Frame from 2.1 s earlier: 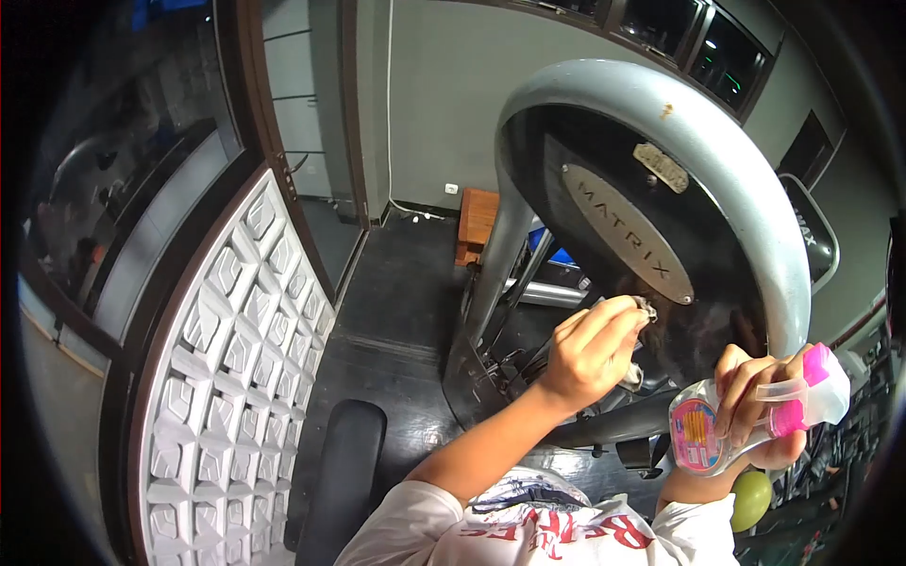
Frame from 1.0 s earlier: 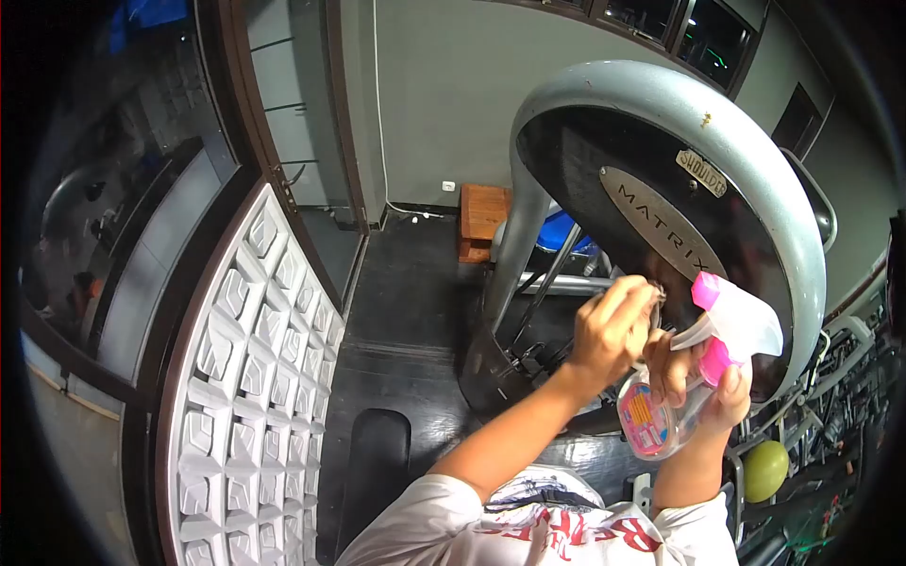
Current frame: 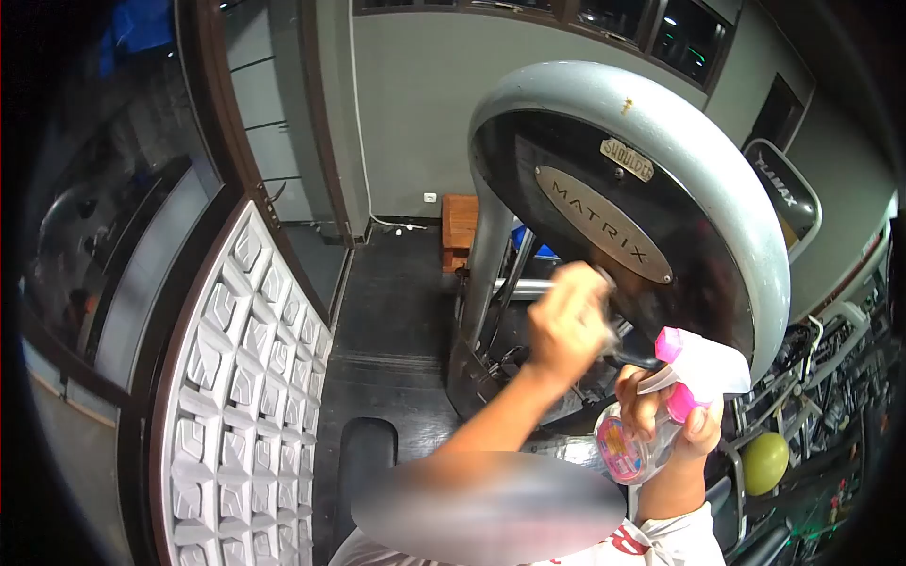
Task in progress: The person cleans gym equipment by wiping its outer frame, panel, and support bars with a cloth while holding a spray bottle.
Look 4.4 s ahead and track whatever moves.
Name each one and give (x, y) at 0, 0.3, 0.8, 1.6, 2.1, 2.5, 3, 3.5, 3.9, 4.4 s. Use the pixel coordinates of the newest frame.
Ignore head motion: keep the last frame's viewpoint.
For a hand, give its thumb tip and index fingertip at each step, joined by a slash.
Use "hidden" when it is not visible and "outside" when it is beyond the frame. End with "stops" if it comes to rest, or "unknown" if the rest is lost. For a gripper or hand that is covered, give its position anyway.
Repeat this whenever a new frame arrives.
clear spray bottle with pink nozzle: (662, 410) (661, 398) (616, 364) (550, 362) (530, 365) (534, 367) (520, 370) (523, 368) (542, 370) (561, 360)
gray cleaning cloth: (606, 308) (547, 238) (541, 239) (555, 264) (518, 216) (525, 187) (536, 163) (542, 165) (553, 166) (544, 193)
left hand: (589, 293)/(595, 281) (524, 208)/(528, 203) (518, 213)/(520, 208) (543, 243)/(541, 240) (510, 200)/(510, 193) (522, 139)/(515, 135) (537, 113)/(532, 109) (538, 119)/(537, 112) (549, 121)/(548, 115) (542, 152)/(540, 148)
right hand: (702, 419)/(640, 370) (679, 422)/(647, 373) (625, 387)/(611, 347) (545, 382)/(546, 339) (524, 388)/(521, 346) (526, 388)/(522, 345) (504, 391)/(506, 350) (512, 388)/(511, 348) (534, 393)/(529, 350) (557, 380)/(543, 341)

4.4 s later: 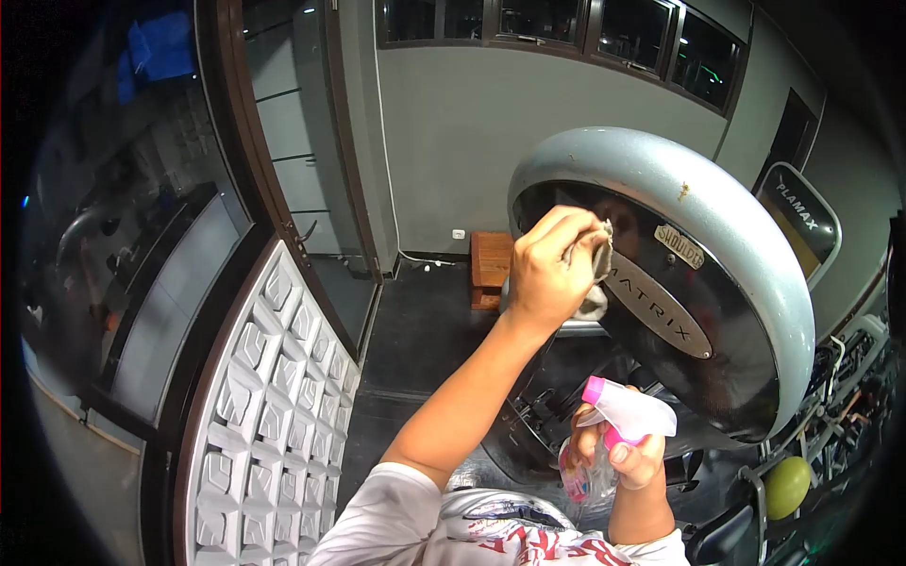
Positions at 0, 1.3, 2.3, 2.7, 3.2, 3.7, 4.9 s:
clear spray bottle with pink nozzle: (612, 436) (643, 438) (639, 438) (645, 437) (707, 443) (675, 440) (592, 420)
gray cleaning cloth: (599, 272) (631, 249) (646, 288) (654, 284) (626, 309) (617, 263) (532, 256)
left hand: (598, 230)/(596, 226) (632, 208)/(630, 200) (652, 250)/(654, 233) (659, 246)/(661, 228) (633, 273)/(635, 257) (620, 216)/(623, 201) (533, 223)/(536, 211)
right hand: (609, 456)/(594, 416) (640, 453)/(624, 424) (630, 453)/(617, 431) (638, 452)/(624, 428) (718, 481)/(681, 435) (691, 471)/(654, 427) (582, 448)/(585, 402)

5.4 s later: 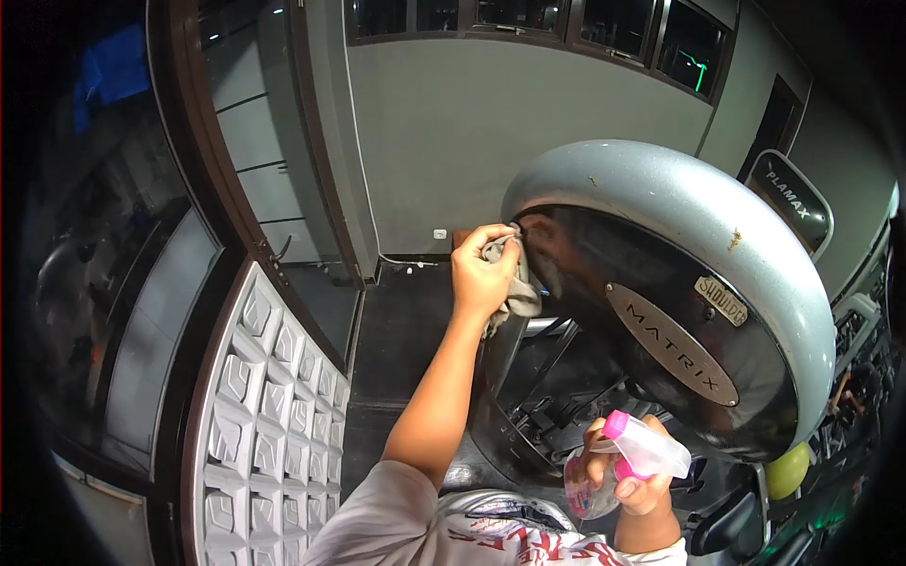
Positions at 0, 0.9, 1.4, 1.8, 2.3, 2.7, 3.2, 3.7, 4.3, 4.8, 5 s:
clear spray bottle with pink nozzle: (623, 463) (615, 457) (606, 456) (598, 464) (601, 466) (603, 464) (611, 472) (597, 480) (589, 491) (587, 495) (586, 498)
gray cleaning cloth: (512, 279) (512, 278) (529, 255) (533, 267) (544, 259) (534, 315) (551, 300) (549, 306) (568, 298) (580, 306) (595, 287)
left hand: (513, 241)/(512, 233) (511, 242)/(508, 235) (526, 219)/(522, 207) (529, 234)/(526, 224) (542, 225)/(537, 214) (537, 292)/(533, 286) (549, 272)/(545, 266) (546, 274)/(543, 266) (569, 263)/(567, 253) (589, 273)/(587, 262) (596, 249)/(596, 240)
right hand: (615, 493)/(611, 446) (607, 479)/(605, 440) (595, 479)/(596, 440) (582, 484)/(584, 446) (585, 487)/(588, 451) (590, 481)/(591, 451) (596, 489)/(597, 458) (580, 496)/(581, 465) (574, 506)/(578, 476) (570, 510)/(573, 478) (567, 514)/(571, 483)

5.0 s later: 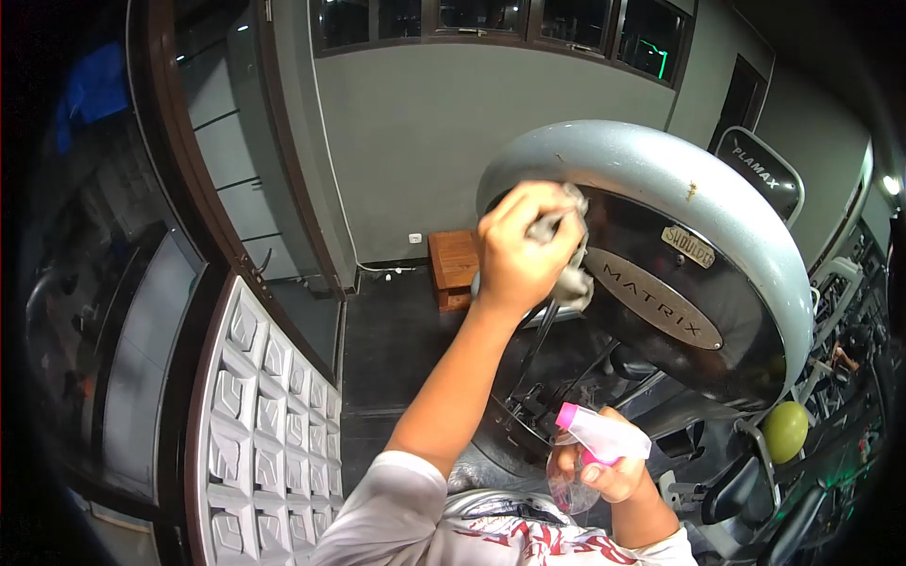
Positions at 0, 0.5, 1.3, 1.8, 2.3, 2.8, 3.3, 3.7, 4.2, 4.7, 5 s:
clear spray bottle with pink nozzle: (590, 454) (600, 451) (614, 444) (629, 433) (635, 445) (630, 447) (628, 440) (646, 444) (642, 442) (646, 437) (642, 435)
gray cleaning cloth: (569, 250) (573, 240) (538, 343) (558, 309) (556, 323) (562, 320) (539, 354) (528, 300) (545, 327) (548, 320) (552, 308)
left hand: (566, 217)/(565, 208) (570, 200)/(567, 190) (540, 319)/(534, 317) (555, 287)/(552, 275) (564, 312)/(547, 307) (560, 305)/(551, 299) (550, 344)/(531, 338) (533, 289)/(510, 276) (562, 327)/(541, 315) (564, 318)/(541, 310) (569, 307)/(548, 293)
right hand: (575, 472)/(573, 442) (585, 466)/(584, 439) (599, 462)/(598, 437) (614, 451)/(610, 433) (624, 464)/(620, 445) (626, 459)/(607, 447) (622, 452)/(599, 432) (640, 456)/(616, 429) (637, 452)/(615, 434) stops

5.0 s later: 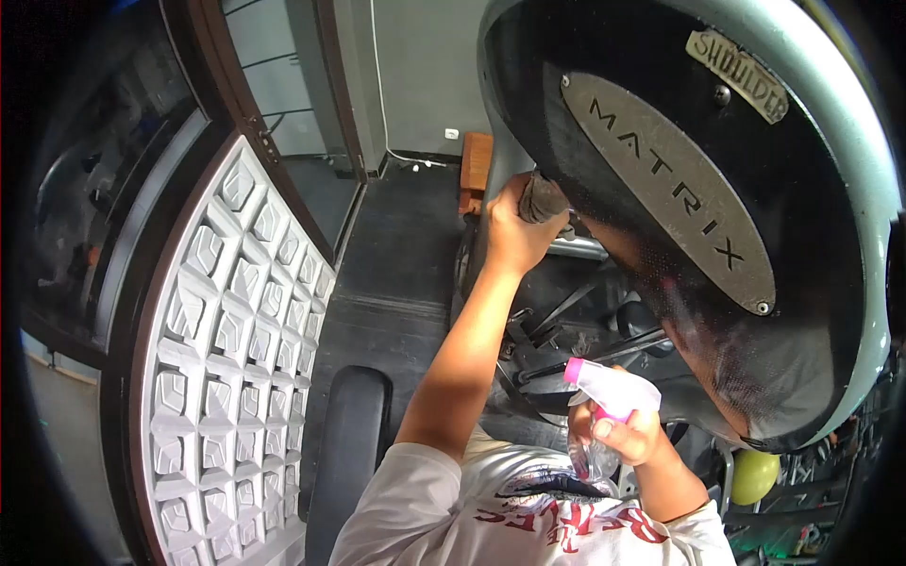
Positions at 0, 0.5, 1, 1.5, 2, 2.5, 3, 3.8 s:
clear spray bottle with pink nozzle: (603, 412) (599, 416) (592, 416) (600, 410) (588, 403) (567, 400) (577, 393) (551, 375)
gray cleaning cloth: (542, 201) (506, 285) (541, 205) (544, 185) (542, 199) (505, 285) (545, 200) (540, 206)
left hand: (565, 206)/(542, 181) (514, 281)/(505, 272) (556, 210)/(537, 195) (572, 182)/(557, 155) (565, 206)/(554, 177) (517, 285)/(507, 275) (562, 207)/(548, 183) (557, 213)/(548, 186)
right hand: (592, 428)/(576, 392) (586, 429)/(572, 391) (571, 433)/(559, 383) (583, 422)/(570, 368) (570, 412)/(561, 380) (545, 413)/(532, 373) (557, 406)/(547, 372) (532, 382)/(518, 338)

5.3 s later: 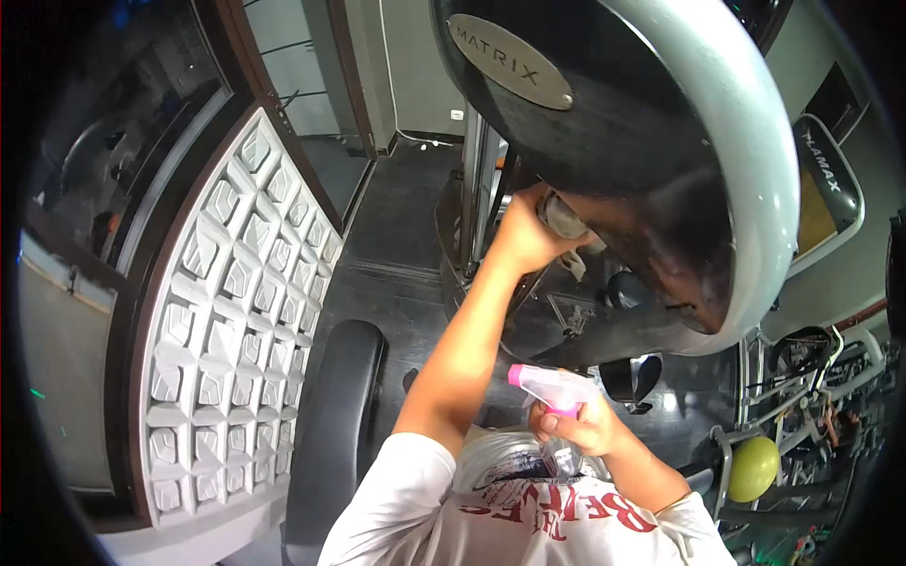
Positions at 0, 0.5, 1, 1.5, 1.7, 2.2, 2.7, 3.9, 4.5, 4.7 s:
clear spray bottle with pink nozzle: (559, 410) (582, 439) (605, 422) (593, 411) (589, 414) (608, 427) (601, 430) (335, 347) (257, 335) (273, 311)
gray cleaning cloth: (563, 222) (540, 273) (572, 221) (531, 280) (532, 285) (522, 300) (569, 235) (357, 308) (268, 305) (284, 278)
left hand: (591, 243)/(567, 199) (557, 275)/(540, 261) (589, 216)/(569, 193) (550, 284)/(532, 274) (549, 283)/(530, 276) (527, 298)/(517, 290) (581, 239)/(560, 217) (414, 411)/(392, 334) (285, 366)/(283, 326) (292, 342)/(294, 301)
right hand: (538, 423)/(522, 386) (564, 457)/(547, 428) (587, 437)/(584, 421) (577, 423)/(558, 393) (573, 426)/(551, 395) (592, 440)/(573, 410) (586, 444)/(560, 406) (326, 376)/(325, 327) (280, 328)/(274, 280) (289, 290)/(290, 264)

